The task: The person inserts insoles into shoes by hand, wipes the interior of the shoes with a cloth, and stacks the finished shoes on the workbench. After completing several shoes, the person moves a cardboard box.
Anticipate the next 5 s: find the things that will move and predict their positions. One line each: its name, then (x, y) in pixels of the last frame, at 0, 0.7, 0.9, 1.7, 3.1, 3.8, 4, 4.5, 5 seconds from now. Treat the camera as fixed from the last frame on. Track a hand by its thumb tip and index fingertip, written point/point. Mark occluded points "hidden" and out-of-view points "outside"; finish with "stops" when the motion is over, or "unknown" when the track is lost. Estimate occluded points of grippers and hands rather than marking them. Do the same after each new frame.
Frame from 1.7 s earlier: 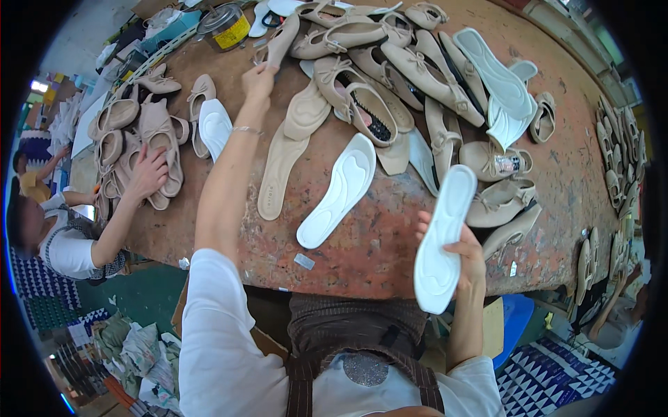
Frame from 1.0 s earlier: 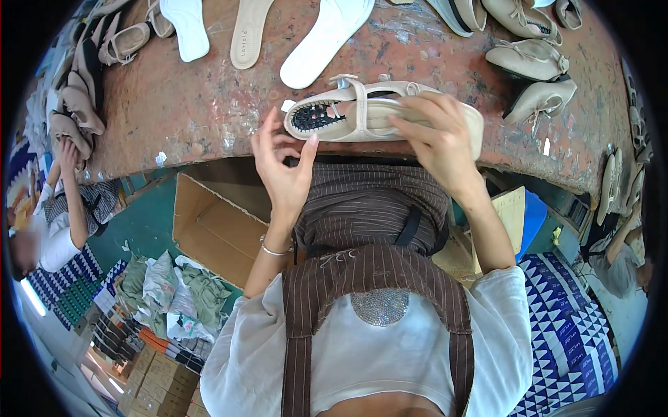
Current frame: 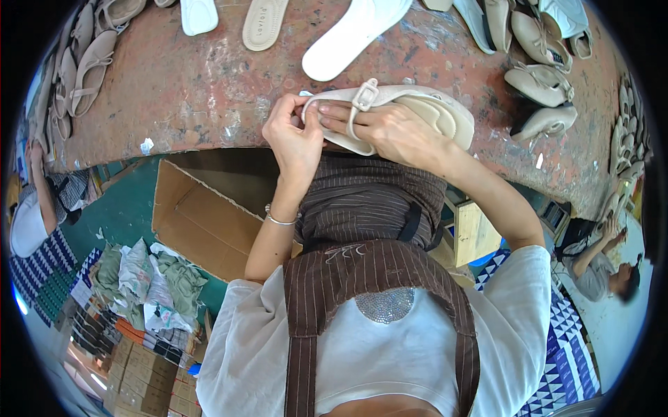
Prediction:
beige bow shoe: (371, 115) (413, 88) (411, 74) (420, 73) hidden hidden hidden hidden hidden
white and beige insole: (407, 118) (413, 111) (411, 117) (427, 68) hidden hidden hidden hidden hidden
beige bow shoe: hidden hidden hidden hidden outside (360, 108) (365, 108) (378, 111) (377, 113)
white and beige insole: (353, 33) (353, 33) (353, 33) (353, 33) (514, 132) (398, 119) (378, 111) (374, 109) (389, 111)
left hand: (312, 104)/(309, 104) (396, 165)/(385, 157) (405, 173)/(406, 135) (403, 157)/(407, 131) outside (316, 120)/(286, 95) (318, 118)/(291, 96) (317, 111)/(297, 97) (302, 104)/(300, 99)
right hand: (370, 134)/(332, 119) (440, 93)/(455, 69) (421, 145)/(417, 117) (419, 93)/(421, 64) (532, 120)/(524, 89) (396, 135)/(387, 118) (376, 128)/(370, 118) (372, 121)/(368, 114) (364, 131)/(323, 118)

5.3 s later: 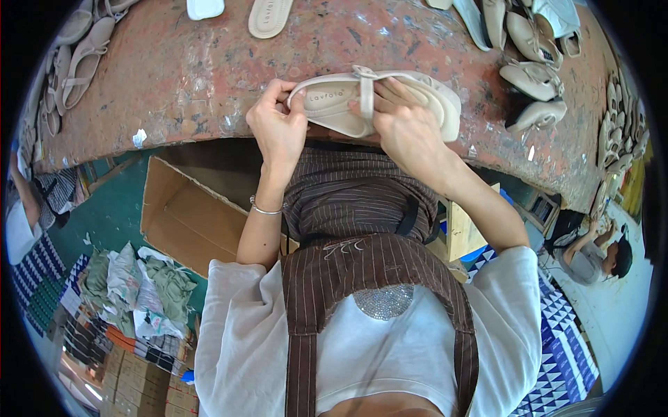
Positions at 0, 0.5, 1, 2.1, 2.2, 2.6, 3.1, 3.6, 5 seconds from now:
beige bow shoe: (365, 104) (395, 70) (398, 63) (407, 65) (402, 67) hidden hidden hidden hidden
white and beige insole: (378, 104) (410, 87) (389, 72) hidden hidden hidden hidden hidden hidden
beige bow shoe: hidden hidden hidden hidden hidden hidden hidden (397, 28) (355, 103)
white and beige insole: (270, 16) (270, 16) (270, 16) (270, 16) (270, 16) outside (478, 26) (534, 117) (364, 102)
left hand: (297, 92)/(297, 91) (403, 156)/(395, 113) (392, 144)/(395, 113) (398, 141)/(403, 109) (388, 143)/(395, 106) unknown
right hand: (383, 120)/(364, 102) (421, 91)/(422, 67) (399, 89)/(402, 56) (408, 74)/(409, 67) (398, 72)/(392, 65) outside (460, 47)/outside (539, 119)/(513, 90) (361, 115)/(354, 103)

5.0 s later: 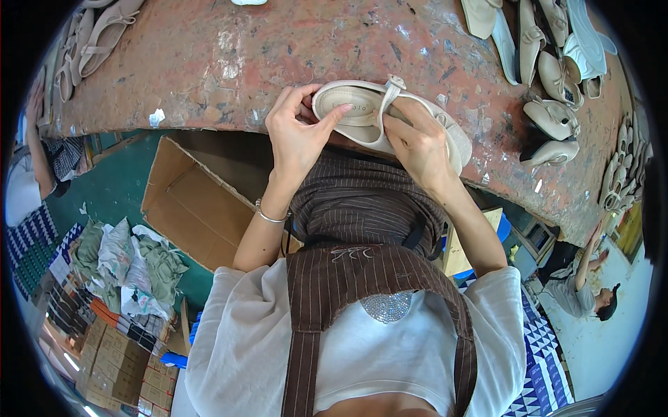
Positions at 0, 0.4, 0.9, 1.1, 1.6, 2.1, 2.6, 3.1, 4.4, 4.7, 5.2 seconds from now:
beige bow shoe: (386, 120) (384, 119) (403, 112) (433, 122) (439, 96) (436, 92) (436, 91) hidden hidden hidden hidden
white and beige insole: (395, 120) (404, 124) (418, 118) (458, 126) (439, 93) (444, 92) hidden hidden hidden hidden hidden
beige bow shoe: outside outside outside outside outside outside outside outside (389, 100) (384, 103) (378, 105)
white and beige insole: (248, 2) (248, 2) (248, 2) (248, 2) (248, 2) (248, 2) (248, 2) outside (473, 140) (420, 113) (400, 102)
left hand: (345, 107)/(321, 91) (325, 94)/(323, 89) (333, 108)/(331, 111) (389, 159)/(374, 154) (407, 171)/(415, 141) (411, 170)/(416, 140) (415, 169)/(424, 139) unknown
right hand: (388, 131)/(384, 119) (378, 137)/(353, 119) (438, 117)/(433, 103) (472, 83)/(499, 64) (428, 108)/(433, 85) (430, 116)/(432, 86) (435, 96)/(427, 93) (273, 12)/outside (441, 137)/(434, 120) (389, 114)/(381, 103) (374, 120)/(358, 98)

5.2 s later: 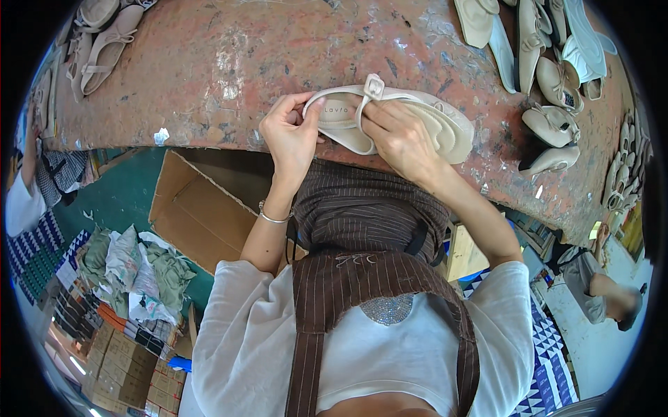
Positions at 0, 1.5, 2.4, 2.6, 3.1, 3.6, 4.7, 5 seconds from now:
beige bow shoe: (376, 120) (417, 91) (368, 71) hidden hidden hidden hidden hidden
white and beige insole: (395, 122) (425, 92) hidden hidden hidden hidden hidden hidden
beige bow shoe: (529, 47) (529, 47) (529, 47) (529, 47) (529, 47) (469, 80) (363, 133) (380, 141)
white and beige insole: outside outside outside outside (425, 59) (507, 171) (386, 138) (402, 138)
left hand: (322, 102)/(317, 100) (403, 175)/(411, 149) (350, 151)/(350, 125) (143, 34)/(129, 18) outside (438, 57)/(451, 33) (317, 107)/(312, 102) (321, 108)/(321, 110)
right hand: (372, 135)/(355, 114) (421, 112)/(426, 83) (439, 29)/(430, 24) outside (490, 32)/(473, 9) (557, 191)/(547, 157) (356, 143)/(346, 128) (366, 151)/(336, 129)

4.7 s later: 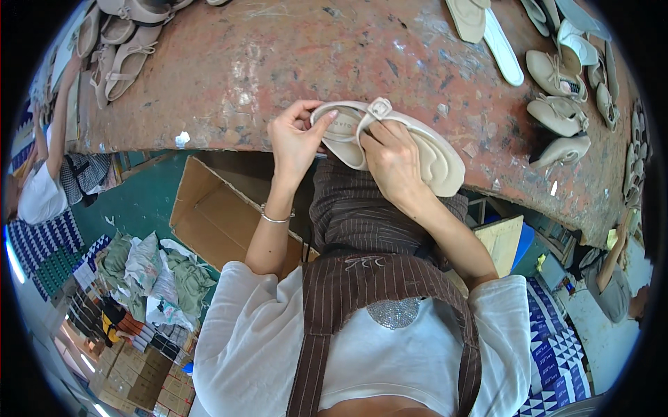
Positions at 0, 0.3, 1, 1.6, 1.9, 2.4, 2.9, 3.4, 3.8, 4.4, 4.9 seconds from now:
beige bow shoe: (376, 138) (393, 145) (429, 112) (418, 97) (423, 96) (422, 90) outside hidden hidden hidden hidden
white and beige insole: (402, 146) (413, 150) (447, 100) (419, 107) hidden hidden hidden hidden hidden hidden hidden
beige bow shoe: outside outside outside outside outside outside outside outside outside (421, 135) (406, 138)
white and beige insole: outside outside outside outside outside outside outside outside (572, 165) (489, 178) (431, 145)
white and beige insole: (468, 19) (468, 19) (468, 19) (468, 19) (468, 19) (468, 19) (468, 19) outside outside stops
white insole: (503, 47) (503, 47) (503, 47) (503, 47) (503, 47) (503, 47) (503, 47) (476, 49) (416, 46) stops
left hand: (332, 114)/(327, 109) (336, 116)/(336, 117) (420, 172)/(408, 171) (416, 188)/(420, 164) (418, 184)/(425, 160) (423, 178)/(426, 157) (184, 29)/(158, 16) (463, 29)/(456, 16) outside (360, 123)/(347, 92) (368, 136)/(344, 110)
right hand: (369, 147)/(359, 133) (379, 156)/(350, 134) (451, 85)/(474, 59) (420, 121)/(423, 92) (431, 112)/(432, 91) (427, 100)/(427, 101) outside outside (572, 165)/(557, 147) (474, 181)/(486, 153) (401, 143)/(396, 134)

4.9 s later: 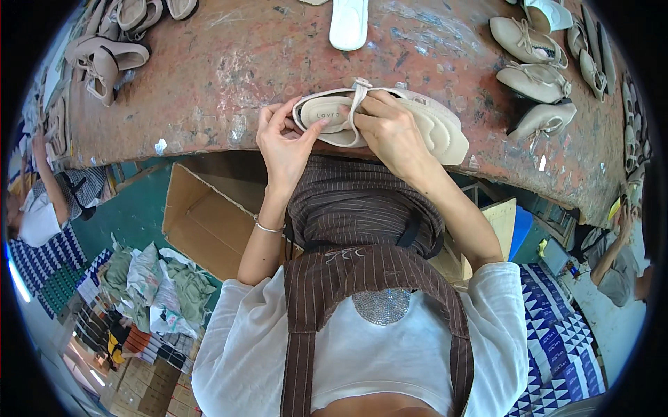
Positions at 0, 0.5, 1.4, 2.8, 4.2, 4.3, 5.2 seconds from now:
beige bow shoe: (360, 117) (350, 115) (402, 65) hidden hidden hidden hidden
white and beige insole: (388, 121) (391, 124) (404, 101) hidden hidden hidden hidden
white and beige insole: outside outside outside outside outside outside (443, 24)
white insole: (349, 23) (349, 23) (349, 23) (349, 23) (388, 82) (374, 79) (428, 95)
left hand: (324, 121)/(299, 99) (313, 108)/(309, 102) (403, 165)/(406, 132) (129, 36)/(111, 28) outside outside outside
right hand: (356, 123)/(349, 114) (356, 136)/(331, 123) (407, 123)/(405, 106) outside outside outside (489, 27)/(493, 31)

